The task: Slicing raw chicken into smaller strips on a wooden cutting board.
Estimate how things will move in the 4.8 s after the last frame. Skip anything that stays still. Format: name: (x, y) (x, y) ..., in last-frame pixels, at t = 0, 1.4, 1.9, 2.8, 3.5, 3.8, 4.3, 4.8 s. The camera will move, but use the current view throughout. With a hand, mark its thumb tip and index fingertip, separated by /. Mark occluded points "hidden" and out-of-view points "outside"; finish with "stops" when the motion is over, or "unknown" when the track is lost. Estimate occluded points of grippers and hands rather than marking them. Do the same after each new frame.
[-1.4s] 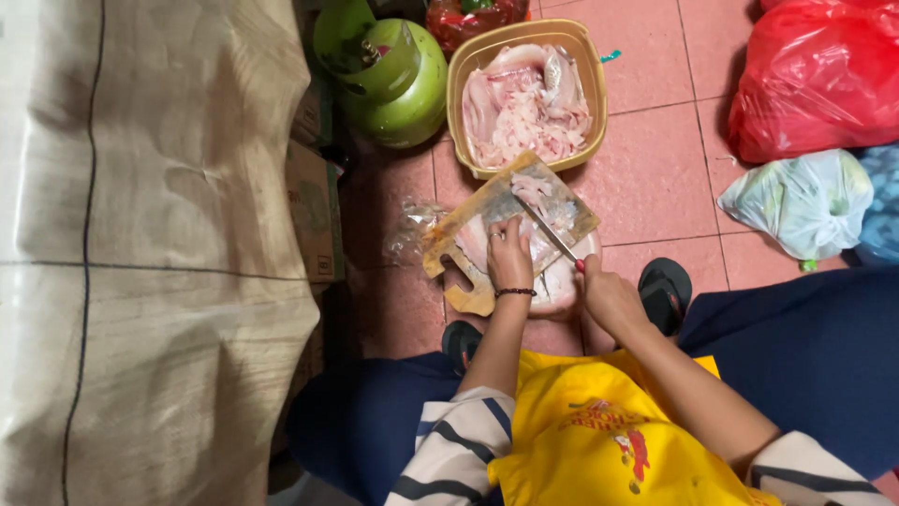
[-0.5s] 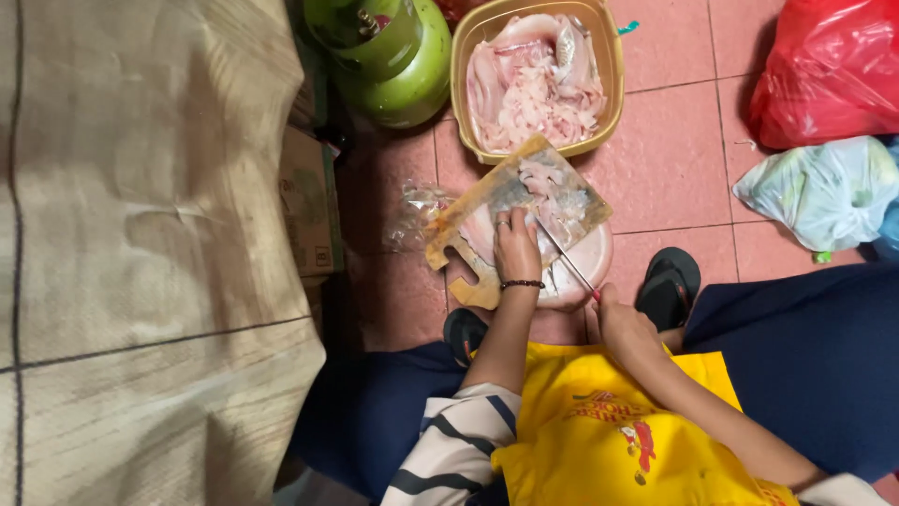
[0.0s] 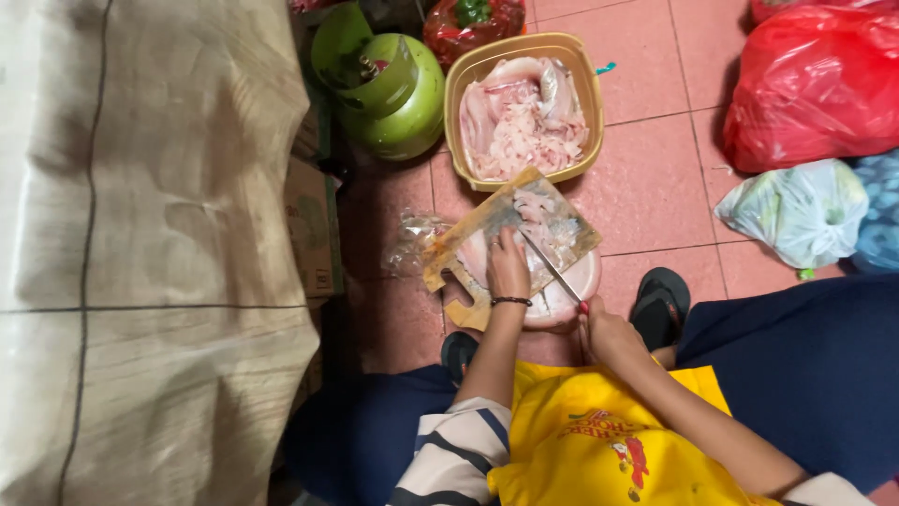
red-handled kitchen knife: (562, 281) (547, 247) (549, 257) (540, 251) (555, 266) (529, 240) (549, 270) (548, 265)
right hand: (582, 316)/(594, 315) (570, 282)/(581, 282) (572, 292)/(583, 296) (560, 285)/(568, 280) (576, 301)/(589, 302) (545, 269)/(555, 269) (568, 301)/(578, 297) (567, 300)/(581, 300)

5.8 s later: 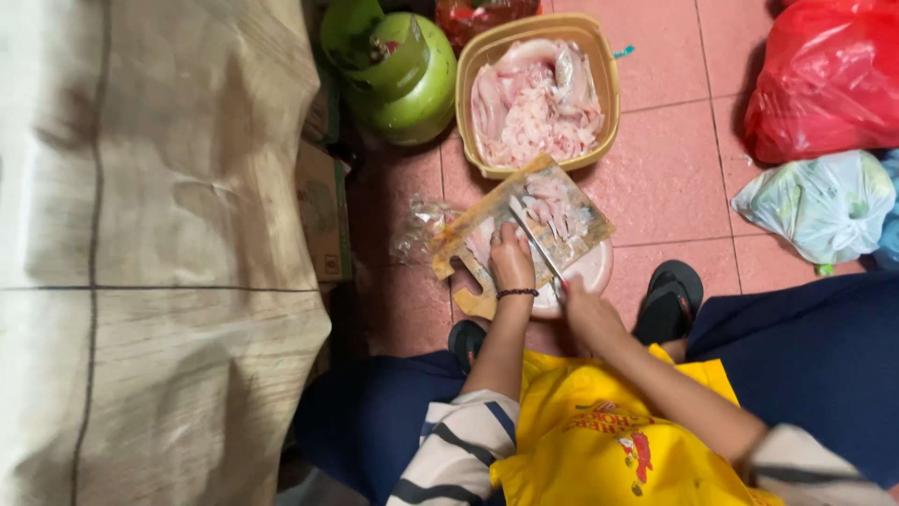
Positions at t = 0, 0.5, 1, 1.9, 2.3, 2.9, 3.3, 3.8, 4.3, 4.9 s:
red-handled kitchen knife: (545, 257) (548, 263) (537, 246) (547, 267) (584, 272) (740, 150) (733, 162) (726, 166) (732, 172) (738, 178)
pile of raw chicken strips: (555, 208) (555, 208) (555, 208) (555, 208) (555, 208) (559, 217) (556, 219) (538, 106) (542, 128) hidden
left hand: (524, 240)/(516, 227) (518, 238)/(514, 232) (522, 240)/(519, 229) (516, 238)/(513, 231) (518, 234)/(512, 221) (534, 253)/(567, 190) (548, 233)/(561, 214) (555, 107)/(552, 80) (567, 228)/(570, 212) (469, 223)/(467, 218)
right hand: (567, 296)/(571, 294) (568, 298)/(579, 297) (557, 274)/(561, 276) (564, 302)/(572, 300) (607, 314)/(615, 314) (764, 188)/(773, 190) (759, 200)/(767, 200) (753, 198)/(758, 199) (758, 208)/(766, 208) (768, 216)/(780, 215)

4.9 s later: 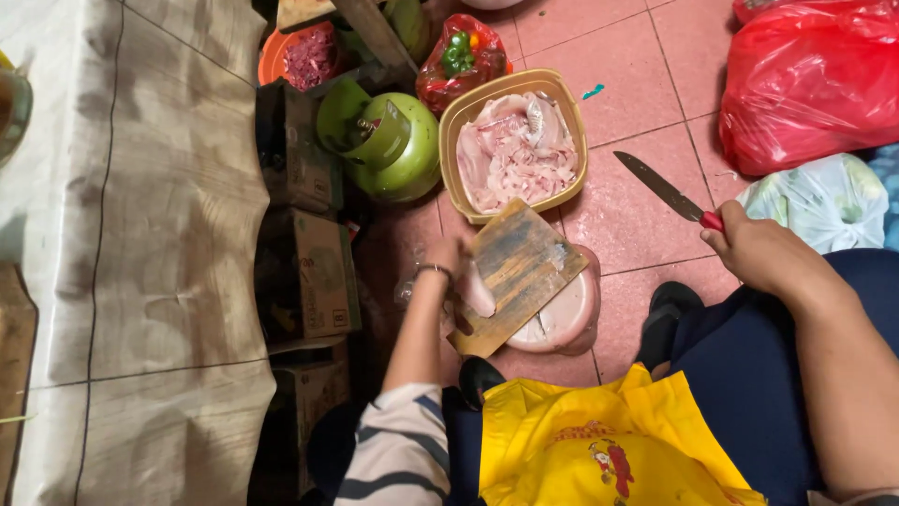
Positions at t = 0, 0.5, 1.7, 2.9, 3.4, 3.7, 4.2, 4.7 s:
red-handled kitchen knife: (681, 202) (599, 249) (555, 285) (531, 270) (551, 285) (552, 291) (548, 292) (552, 254)
raw chicken fillet: (475, 288) (509, 275) stops
left hand: (463, 260)/(461, 255) (510, 288)/(520, 244) (528, 272)/(520, 263) stops
right hand: (711, 236)/(727, 232) (627, 278)/(637, 270) (578, 318)/(584, 313) (561, 300)/(560, 289) (579, 318)/(580, 311) (577, 320)/(584, 321) (574, 323)/(578, 319) (570, 285)/(581, 286)

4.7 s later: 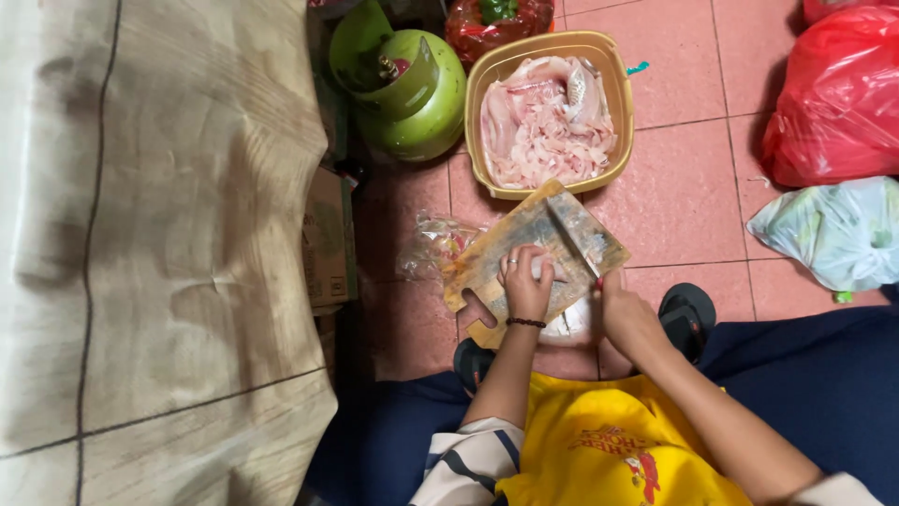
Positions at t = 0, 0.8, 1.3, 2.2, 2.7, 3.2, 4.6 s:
red-handled kitchen knife: (582, 253) (576, 294) (583, 297) (579, 296) (575, 301) (570, 287) (574, 278)
left hand: (550, 263)/(543, 254) (548, 259)/(540, 251) (549, 261)/(544, 257) (548, 260)/(541, 256) (546, 264)/(540, 263) (547, 267)/(536, 265) (540, 268)/(528, 269)
right hand: (600, 290)/(607, 292) (596, 333)/(605, 333) (608, 336)/(613, 328) (603, 337)/(610, 331) (600, 344)/(601, 339) (596, 324)/(598, 318) (599, 316)/(605, 315)

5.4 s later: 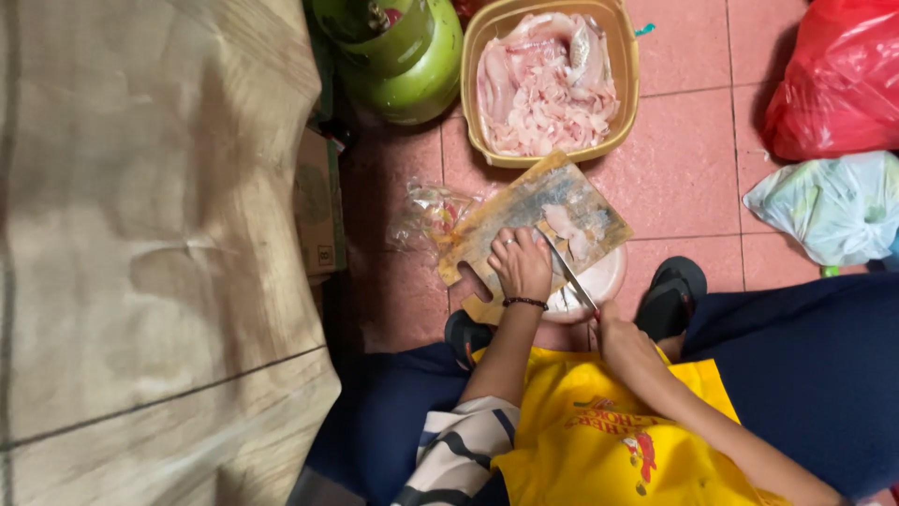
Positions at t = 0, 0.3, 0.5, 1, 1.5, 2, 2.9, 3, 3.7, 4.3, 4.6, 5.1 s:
red-handled kitchen knife: (577, 287) (561, 259) (575, 262) (547, 244) (551, 254) (566, 266) (545, 249) (562, 273) (573, 265) (607, 253) (663, 267) (787, 177)
left hand: (543, 240)/(529, 239) (541, 240)/(528, 240) (538, 242)/(526, 242) (540, 240)/(527, 240) (536, 239)/(525, 239) (536, 239)/(521, 239) (534, 240)/(521, 241) (533, 240)/(520, 241) (496, 237)/(495, 234) (587, 245)/(586, 233) (539, 214)/(522, 195) (581, 240)/(596, 218)
right hand: (602, 331)/(604, 325) (577, 295)/(583, 294) (594, 299)/(600, 298) (578, 281)/(573, 272) (574, 288)/(576, 283) (597, 306)/(599, 300) (576, 292)/(575, 282) (596, 323)/(596, 303) (592, 292)/(603, 301) (642, 277)/(634, 250) (712, 305)/(700, 271) (834, 231)/(823, 204)

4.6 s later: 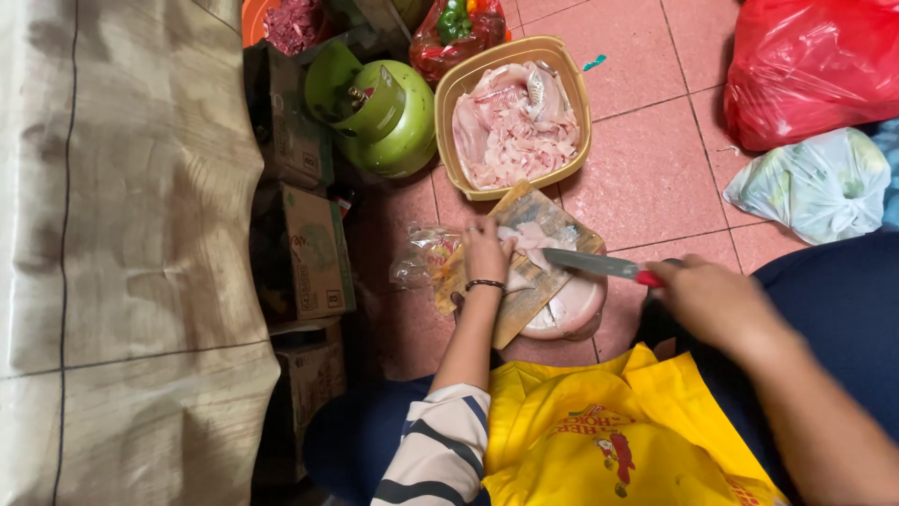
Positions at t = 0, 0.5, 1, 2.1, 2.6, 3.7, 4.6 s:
red-handled kitchen knife: (618, 268) (706, 174) (707, 180) (537, 286) (536, 289) (539, 287) (546, 284)
pile of raw chicken strips: (535, 242) (552, 240) (511, 126) (496, 147) hidden hidden hidden
left hand: (512, 238)/(495, 224) (555, 255)/(565, 233) (527, 154)/(511, 112) (513, 267)/(512, 259) stops
right hand: (664, 296)/(653, 267) (755, 214)/(745, 192) (748, 216)/(743, 200) (559, 325)/(563, 325) (568, 323)/(565, 316) (573, 324)/(569, 316) (581, 321)/(576, 311)

